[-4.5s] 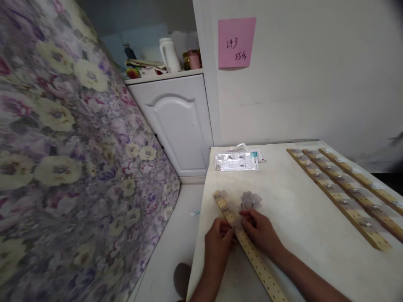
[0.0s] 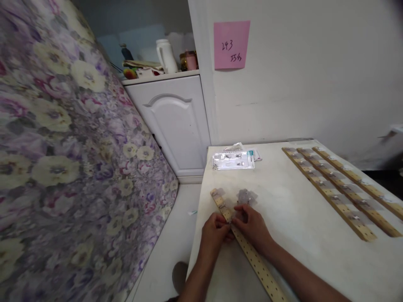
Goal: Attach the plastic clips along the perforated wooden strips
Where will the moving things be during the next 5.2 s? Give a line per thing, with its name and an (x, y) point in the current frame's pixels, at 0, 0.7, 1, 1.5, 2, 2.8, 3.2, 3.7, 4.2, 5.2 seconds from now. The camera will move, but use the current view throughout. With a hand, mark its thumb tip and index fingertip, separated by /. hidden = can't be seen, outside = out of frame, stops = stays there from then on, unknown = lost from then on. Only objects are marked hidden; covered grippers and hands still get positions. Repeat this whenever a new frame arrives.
perforated wooden strip: (242, 241) (243, 242) (244, 242) (242, 240) (242, 239) (242, 248) (242, 247) (237, 238) (238, 240) (236, 228)
left hand: (231, 225)/(225, 223) (232, 226)/(226, 224) (232, 225)/(226, 224) (232, 225)/(227, 224) (231, 228)/(226, 225) (223, 227)/(219, 226) (222, 227)/(219, 226) (223, 227)/(220, 226) (224, 226)/(221, 226) (228, 223)/(224, 226)
right hand: (236, 219)/(235, 210) (236, 218)/(235, 210) (236, 218)/(235, 209) (240, 215)/(237, 209) (245, 214)/(241, 209) (257, 280)/(260, 264) (259, 270)/(259, 264) (247, 248)/(247, 242) (248, 235)/(248, 234) (256, 199)/(252, 196)

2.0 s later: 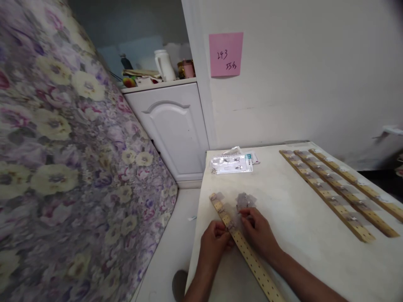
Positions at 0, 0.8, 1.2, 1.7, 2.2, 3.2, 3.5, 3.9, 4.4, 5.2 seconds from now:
perforated wooden strip: (241, 244) (241, 253) (242, 252) (237, 243) (237, 245) (235, 233) stops
clear plastic clip: hidden hidden hidden hidden hidden hidden (237, 208) (237, 208) (237, 207) (235, 230)
left hand: (230, 233)/(226, 230) (223, 233)/(219, 232) (222, 232)/(219, 231) (223, 232)/(220, 231) (224, 231)/(221, 231) (228, 228)/(224, 231) (229, 228)/(225, 232) (228, 229)/(225, 232) (228, 229)/(226, 232) (235, 230)/(235, 230)
right hand: (244, 218)/(241, 213) (258, 286)/(260, 269) (260, 276)/(259, 269) (247, 253)/(248, 247) (248, 240)/(248, 239) (255, 203)/(251, 199) (247, 208)/(245, 208) (257, 207)/(252, 202) (241, 204)/(241, 206) (239, 227)/(237, 229)

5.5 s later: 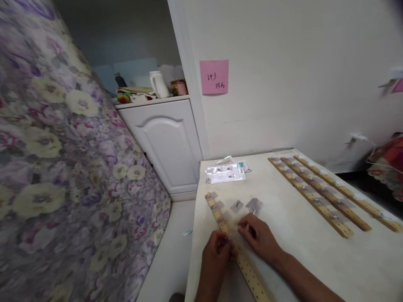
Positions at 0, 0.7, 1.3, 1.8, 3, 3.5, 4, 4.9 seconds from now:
perforated wooden strip: (234, 242) (234, 242) (228, 237) (228, 235) (230, 234) stops
left hand: (234, 243)/(229, 241) (221, 243)/(222, 240) (221, 229)/(220, 227) (221, 228)/(221, 225) stops
right hand: (241, 230)/(241, 229) (240, 229)/(238, 230) (232, 215)/(231, 213) stops

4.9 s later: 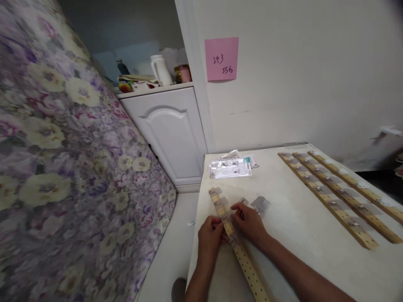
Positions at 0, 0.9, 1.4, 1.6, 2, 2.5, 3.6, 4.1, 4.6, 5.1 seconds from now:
left hand: (224, 223)/(222, 224) (224, 224)/(222, 224) (224, 224)/(222, 225) (224, 223)/(222, 224) (224, 225)/(222, 225) (223, 225)/(222, 226) (232, 250)/(230, 250) (231, 242)/(230, 245) stops
right hand: (236, 215)/(232, 211) (236, 216)/(232, 209) (230, 220)/(227, 223) (229, 219)/(229, 225) (229, 221)/(227, 224) (235, 218)/(230, 219) (245, 229)/(241, 226) stops

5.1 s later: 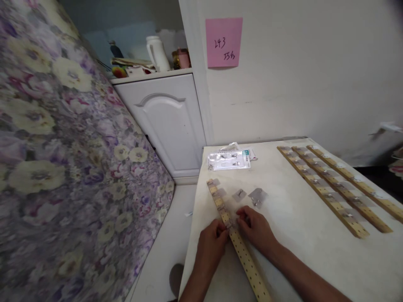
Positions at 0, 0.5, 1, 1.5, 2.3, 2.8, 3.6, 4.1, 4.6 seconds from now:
perforated wooden strip: (234, 234) (234, 234) (234, 235) (233, 241) (236, 242) (244, 256) (244, 256) (244, 256) (248, 264)
clear plastic clip: (256, 200) (256, 200) (256, 200) (256, 200) (256, 200) (257, 199) (257, 203) (247, 242) (243, 247)
left hand: (227, 232)/(226, 235) (227, 232)/(226, 235) (226, 232)/(225, 235) (227, 232)/(225, 234) (226, 232)/(224, 236) (226, 232)/(223, 238) (226, 233)/(224, 238) (226, 252)/(228, 253) (237, 262)/(239, 257)
right hand: (241, 220)/(238, 216) (240, 222)/(237, 216) (237, 221)/(238, 217) (235, 222)/(238, 217) (248, 212)/(247, 213) (265, 202)/(264, 198) (263, 203)/(262, 200) (251, 240)/(248, 234) (250, 243)/(248, 240)

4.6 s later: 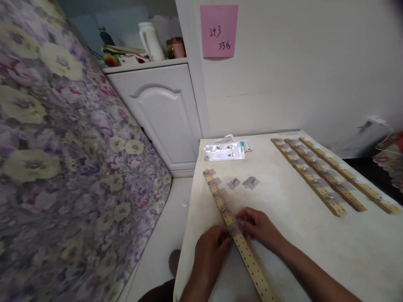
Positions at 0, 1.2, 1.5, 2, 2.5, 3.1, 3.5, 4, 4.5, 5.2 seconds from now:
perforated wooden strip: (234, 230) (237, 229) (237, 229) (236, 230) (236, 230) (236, 230) (235, 230) (233, 229) (235, 233) (237, 239)
left hand: (229, 240)/(231, 236) (230, 238)/(233, 240) (229, 238)/(233, 240) (229, 239)/(232, 241) (229, 238)/(233, 241) (229, 238)/(233, 241) (229, 238)/(232, 241) (228, 238)/(231, 242) (225, 235)/(227, 240) (219, 233)/(220, 238)
right hand: (241, 224)/(239, 222) (243, 223)/(240, 221) (243, 223)/(239, 221) (239, 227)/(238, 221) (238, 226)/(238, 221) (238, 226)/(238, 222) (237, 226)/(239, 222) (239, 226)/(237, 220) (253, 227)/(257, 233) (255, 273)/(257, 265)

